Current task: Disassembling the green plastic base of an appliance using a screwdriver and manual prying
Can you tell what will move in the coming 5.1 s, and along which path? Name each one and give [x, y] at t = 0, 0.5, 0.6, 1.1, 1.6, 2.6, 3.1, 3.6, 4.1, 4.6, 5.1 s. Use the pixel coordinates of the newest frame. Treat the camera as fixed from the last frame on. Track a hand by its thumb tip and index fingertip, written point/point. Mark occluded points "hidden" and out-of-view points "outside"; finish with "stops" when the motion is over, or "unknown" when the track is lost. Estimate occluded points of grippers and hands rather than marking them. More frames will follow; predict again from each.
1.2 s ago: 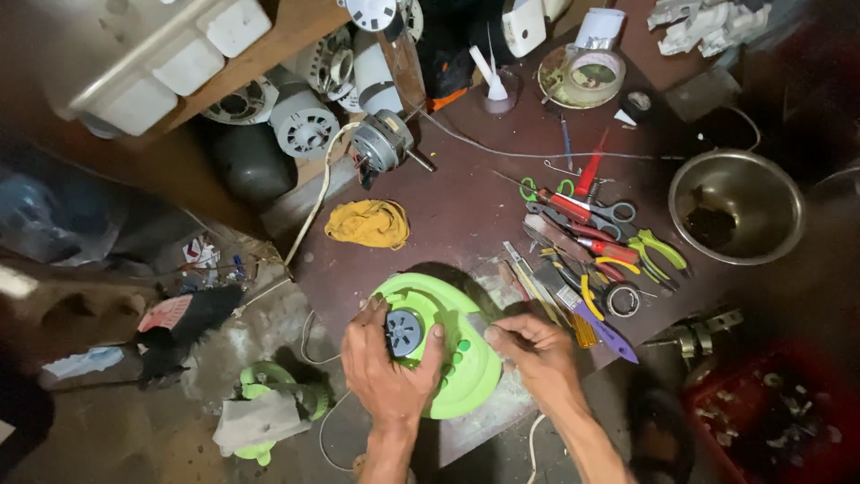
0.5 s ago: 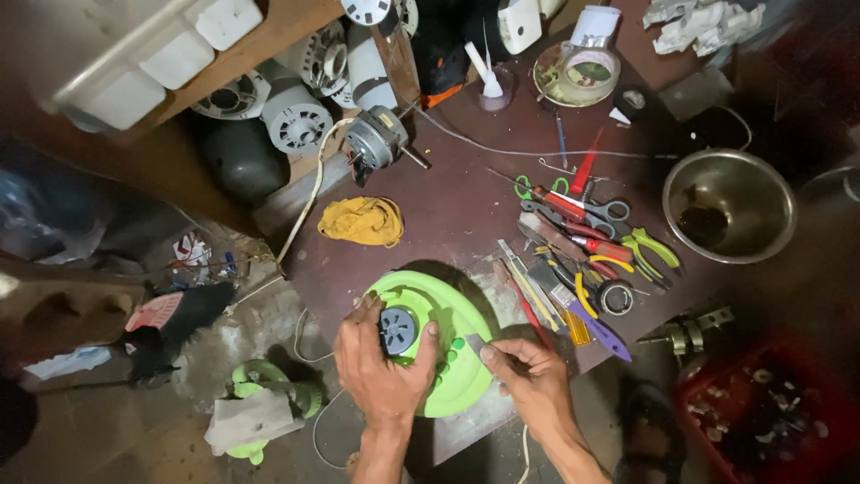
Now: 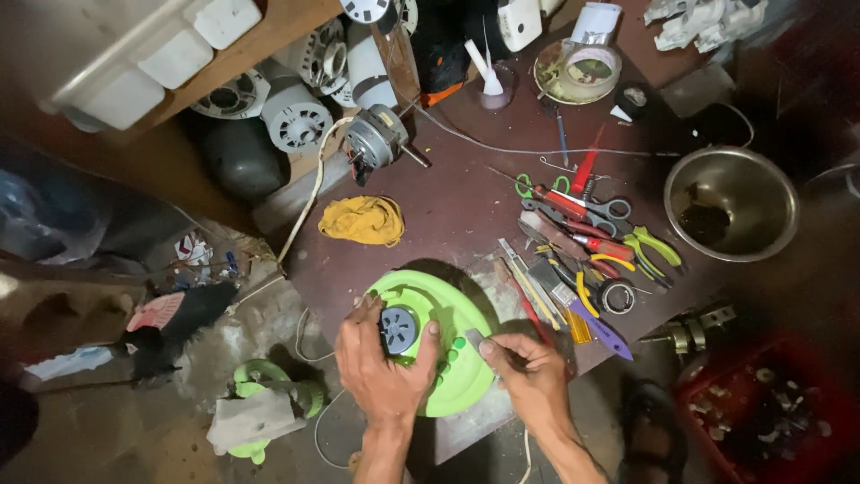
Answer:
small grey metal blade: [474, 339] [474, 337] [471, 331] [486, 343] [476, 339] [469, 329] [457, 312] [469, 319] [467, 313] [470, 314] [444, 292]
left hand: [430, 324]/[382, 302] [431, 323]/[381, 303] [432, 324]/[383, 301] [431, 323]/[382, 302] [431, 325]/[382, 305] [403, 327]/[380, 301] stops
right hand: [483, 347]/[486, 345] [483, 346]/[484, 343] [479, 341]/[481, 341] [496, 356]/[495, 351] [485, 355]/[484, 348] [477, 340]/[477, 335] [465, 325]/[466, 318] [482, 334]/[481, 326] [478, 326]/[477, 317] [479, 326]/[478, 318] [458, 301]/[453, 296]

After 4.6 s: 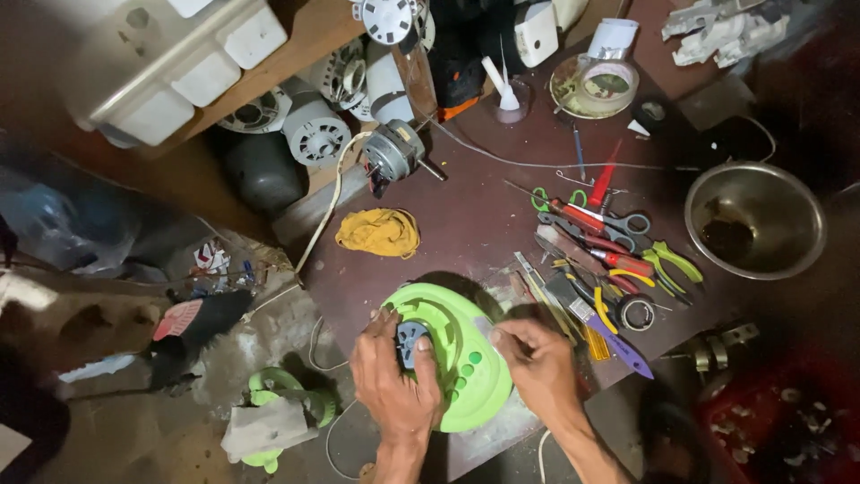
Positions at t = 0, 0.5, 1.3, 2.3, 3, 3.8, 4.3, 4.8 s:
small grey metal blade: [485, 328] [460, 306] [473, 293] [500, 347] [499, 304] [508, 380] [509, 373] [502, 331]
right hand: [494, 341]/[493, 333] [473, 315]/[469, 310] [492, 310]/[488, 290] [509, 362]/[507, 350] [511, 329]/[508, 311] [511, 396]/[510, 390] [514, 388]/[513, 382] [512, 348]/[508, 339]

